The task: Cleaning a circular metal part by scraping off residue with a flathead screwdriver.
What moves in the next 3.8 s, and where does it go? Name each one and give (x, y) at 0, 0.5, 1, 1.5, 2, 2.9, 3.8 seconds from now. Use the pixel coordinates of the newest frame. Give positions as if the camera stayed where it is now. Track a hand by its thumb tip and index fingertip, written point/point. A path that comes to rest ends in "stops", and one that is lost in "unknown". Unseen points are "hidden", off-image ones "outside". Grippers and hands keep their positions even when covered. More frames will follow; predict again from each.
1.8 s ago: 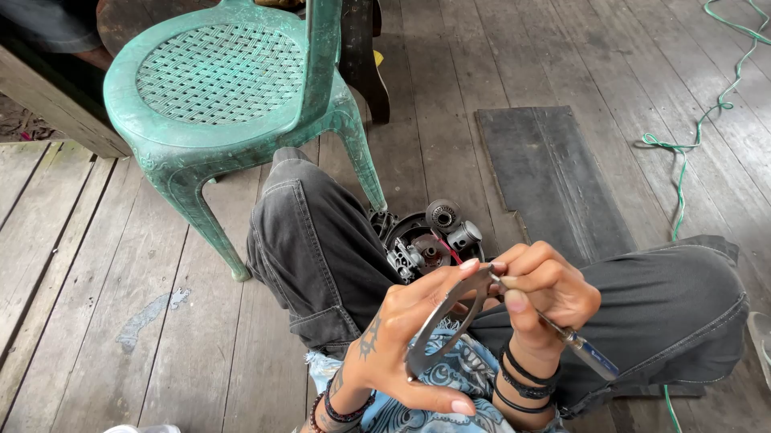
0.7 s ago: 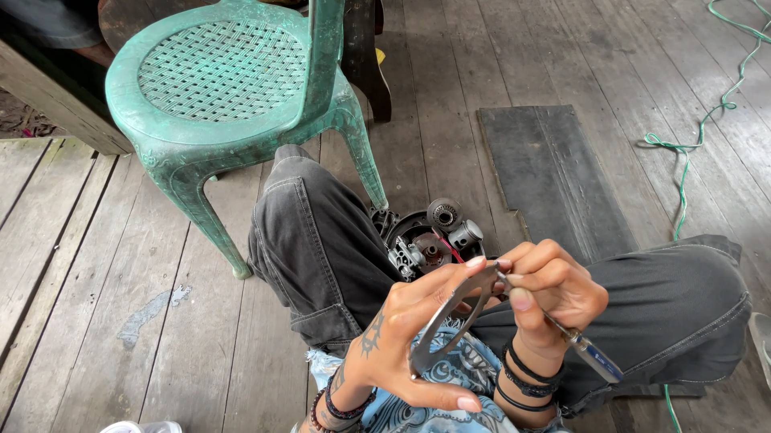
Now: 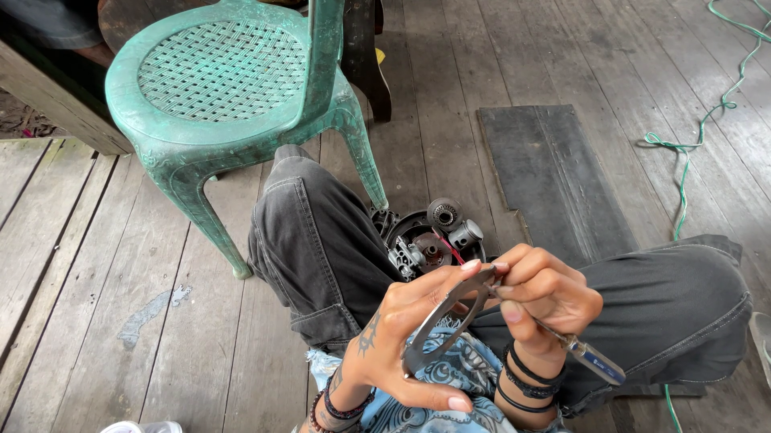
flat metal ring: (451, 321) (452, 319) (449, 317) (449, 317) (451, 315) (445, 314) (464, 311)
blue-handled flathead screwdriver: (565, 340) (564, 335) (562, 338) (564, 335) (566, 329) (561, 340) (606, 320)
left hand: (467, 404)/(475, 269) (471, 403)/(479, 263) (464, 394)/(474, 257) (465, 393)/(474, 259) (465, 394)/(476, 264) (463, 384)/(472, 270) (442, 309)/(483, 271)
right hand: (505, 307)/(510, 307) (511, 297)/(518, 300) (505, 306)/(510, 305) (508, 300)/(515, 301) (516, 288)/(520, 288) (496, 310)/(497, 304) (540, 305)/(527, 291)

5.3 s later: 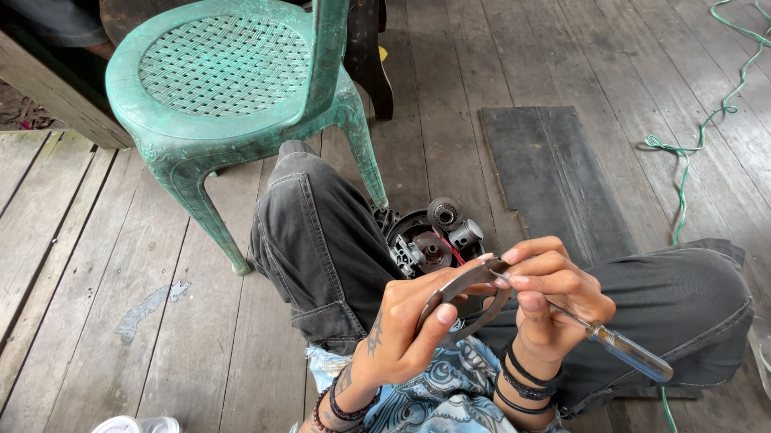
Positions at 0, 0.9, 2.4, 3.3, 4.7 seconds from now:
right hand: (523, 289)/(520, 289) (520, 293)/(517, 291) (525, 299)/(525, 297) (524, 304)/(523, 298) (527, 305)/(526, 298)

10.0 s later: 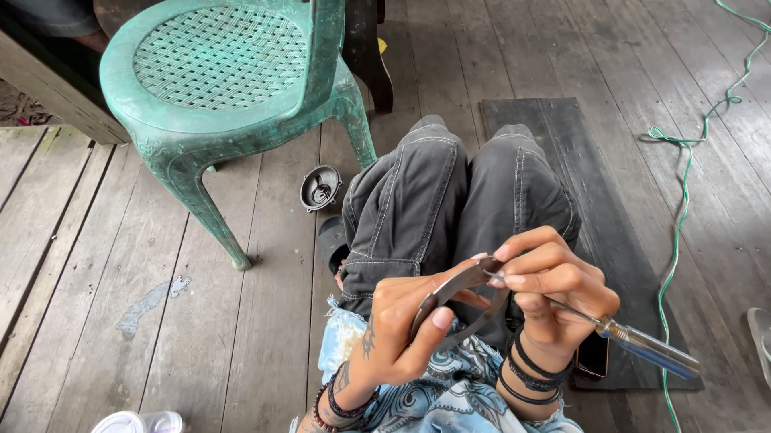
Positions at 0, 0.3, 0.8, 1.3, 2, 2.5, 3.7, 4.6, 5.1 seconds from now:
blue-handled flathead screwdriver: (598, 324) (597, 326) (600, 326) (596, 327) (601, 323) (599, 325) (612, 323) (612, 338) (608, 341)
right hand: (518, 297)/(516, 291) (515, 300)/(514, 296) (520, 300)/(519, 296) (512, 301)/(515, 297) (520, 299)/(519, 296) (514, 300)/(516, 296) (525, 301)/(529, 300) (523, 315)/(517, 306) (514, 315)/(510, 310)

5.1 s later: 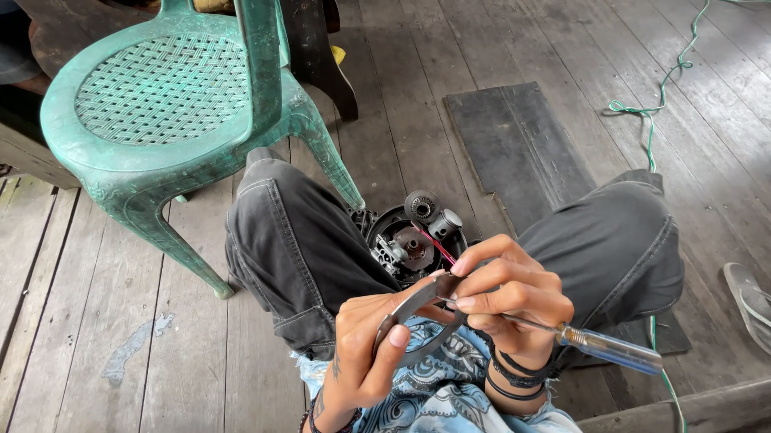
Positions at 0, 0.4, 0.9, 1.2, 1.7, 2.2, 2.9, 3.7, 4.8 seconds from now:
flat metal ring: (419, 320) (421, 320) (422, 321) (415, 318) (406, 298) (409, 294) (434, 250) (440, 260) (437, 260)
blue-handled flathead screwdriver: (554, 330) (554, 330) (555, 331) (541, 330) (506, 334) (500, 314) (491, 282) (496, 287) (497, 283)
left hand: (408, 328)/(438, 280) (408, 328)/(438, 280) (410, 330)/(440, 283) (405, 327)/(431, 276) (389, 304)/(409, 265) (399, 297)/(416, 258) (417, 227)/(432, 205) (432, 235)/(436, 212) (428, 235)/(435, 215)
right hand: (466, 317)/(463, 312) (471, 317)/(464, 312) (471, 315)/(465, 310) (460, 315)/(456, 307) (425, 298)/(430, 291) (432, 283)/(438, 277) (452, 238)/(453, 234) (460, 243)/(464, 244) (459, 241)/(463, 242)

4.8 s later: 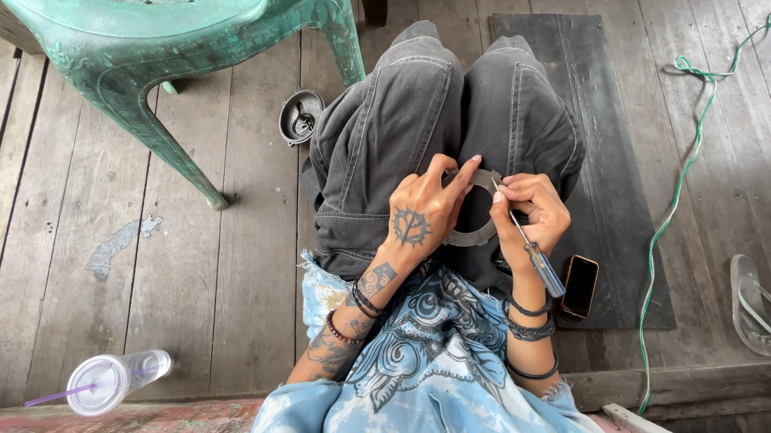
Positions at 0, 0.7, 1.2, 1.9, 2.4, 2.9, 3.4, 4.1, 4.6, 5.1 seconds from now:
flat metal ring: (469, 208) (469, 208) (469, 208) (455, 232) (463, 258) (471, 269) (470, 278) (472, 295) (476, 302) (477, 307)
blue-handled flathead screwdriver: (530, 244) (532, 243) (534, 239) (544, 265) (602, 282) (590, 279) (622, 274) (638, 293) (644, 300) (647, 302)
left hand: (464, 178)/(477, 155) (464, 177)/(475, 157) (463, 177)/(473, 158) (439, 206)/(471, 205) (397, 251)/(478, 217) (407, 262)/(489, 240) (400, 276)/(474, 234) (408, 312)/(490, 227) (409, 331)/(494, 232) (408, 337)/(496, 238)
right hand: (496, 190)/(500, 192) (495, 193)/(499, 194) (496, 190)/(500, 192) (476, 199)/(485, 203) (518, 246)/(510, 242) (520, 254)/(518, 229) (535, 257)/(518, 249) (552, 280)/(526, 270) (562, 283)/(531, 275) (566, 292)/(532, 282)

